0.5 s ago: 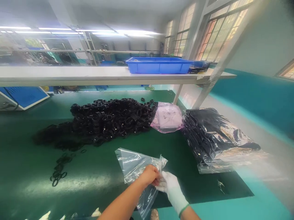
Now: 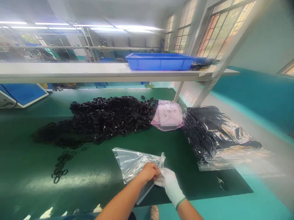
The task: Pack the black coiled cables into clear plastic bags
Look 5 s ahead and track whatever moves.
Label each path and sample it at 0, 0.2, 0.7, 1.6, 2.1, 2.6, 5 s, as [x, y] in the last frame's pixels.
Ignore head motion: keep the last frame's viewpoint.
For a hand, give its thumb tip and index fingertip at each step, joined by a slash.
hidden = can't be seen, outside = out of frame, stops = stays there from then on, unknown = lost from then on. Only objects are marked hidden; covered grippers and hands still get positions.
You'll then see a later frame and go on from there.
clear plastic bag: [136, 169] [136, 174] [133, 178] [143, 170] [137, 173] [142, 166] [163, 152]
left hand: [159, 174]/[159, 175] [158, 174]/[159, 175] [150, 161]/[151, 161] [146, 153]/[145, 151] unknown

